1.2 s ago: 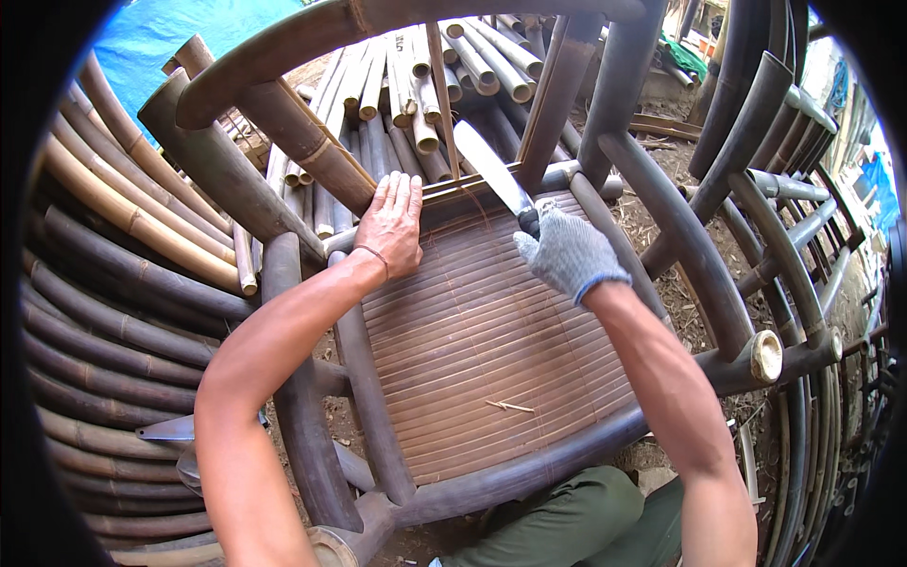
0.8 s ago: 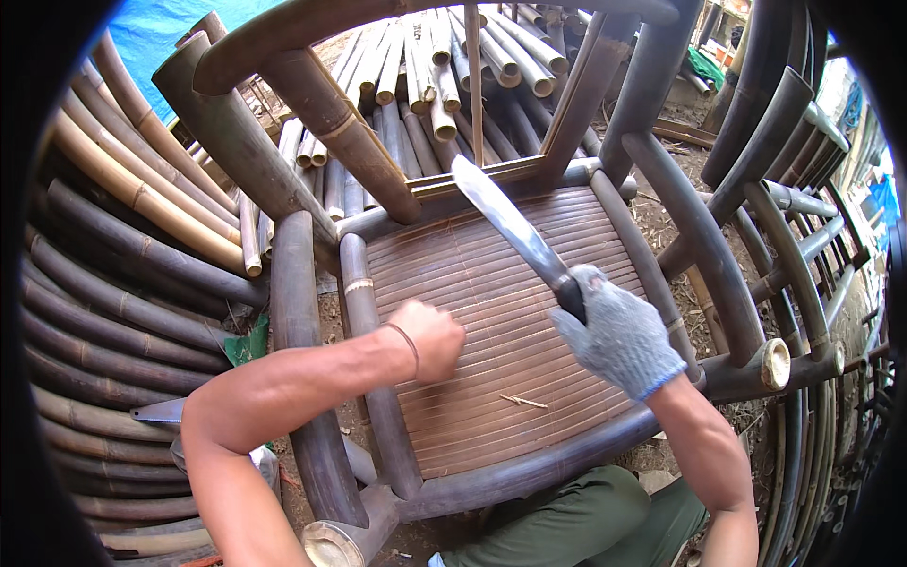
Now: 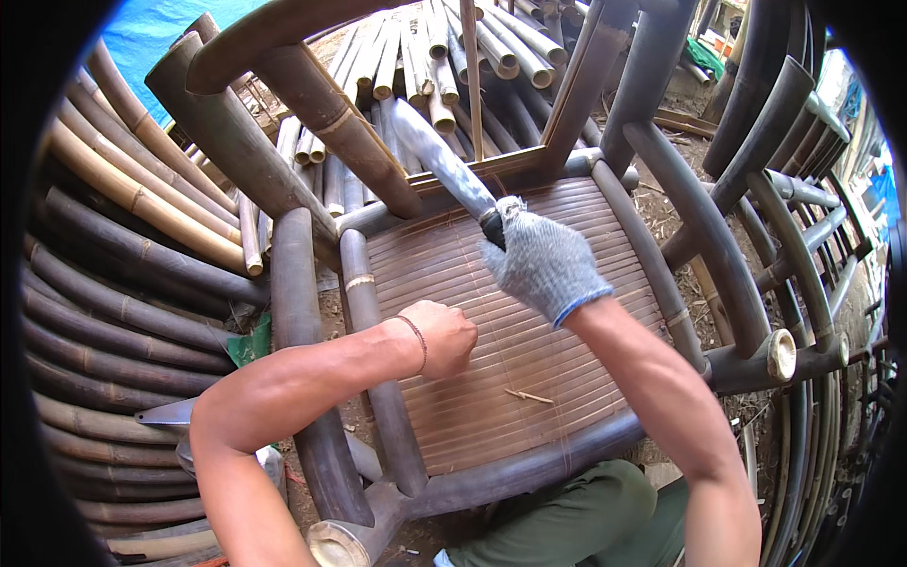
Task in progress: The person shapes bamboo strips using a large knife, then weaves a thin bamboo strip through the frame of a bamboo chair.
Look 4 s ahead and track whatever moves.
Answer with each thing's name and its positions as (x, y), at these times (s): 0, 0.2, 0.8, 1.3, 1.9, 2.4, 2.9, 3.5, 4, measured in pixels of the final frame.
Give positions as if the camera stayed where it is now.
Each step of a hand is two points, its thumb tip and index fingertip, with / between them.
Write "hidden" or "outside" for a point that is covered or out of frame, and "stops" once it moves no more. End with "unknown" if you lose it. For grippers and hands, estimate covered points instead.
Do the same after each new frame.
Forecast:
large knife with dark wrapped handle: (468, 190) (471, 202) (589, 195) (563, 216) (620, 268) (630, 284) stops
thin flexible reddish bamboo strip: (502, 187) (502, 187) (502, 187) (502, 187) (510, 181) (503, 76) (473, 137) (468, 118) (493, 87)
left hand: (463, 355)/(443, 355) (466, 357)/(445, 356) (442, 201)/(441, 151) (447, 215)/(455, 155) (553, 238)/(553, 233) (464, 112)/(461, 83) (467, 102)/(460, 62) (460, 92)/(462, 96) (468, 123)/(463, 129)
right hand: (493, 250)/(511, 234) (489, 248)/(508, 234) (595, 259)/(614, 240) (599, 265)/(617, 258) (640, 310)/(673, 251) (590, 115)/(587, 103) (479, 95)/(480, 94) (471, 101)/(476, 107) (604, 100)/(628, 53)

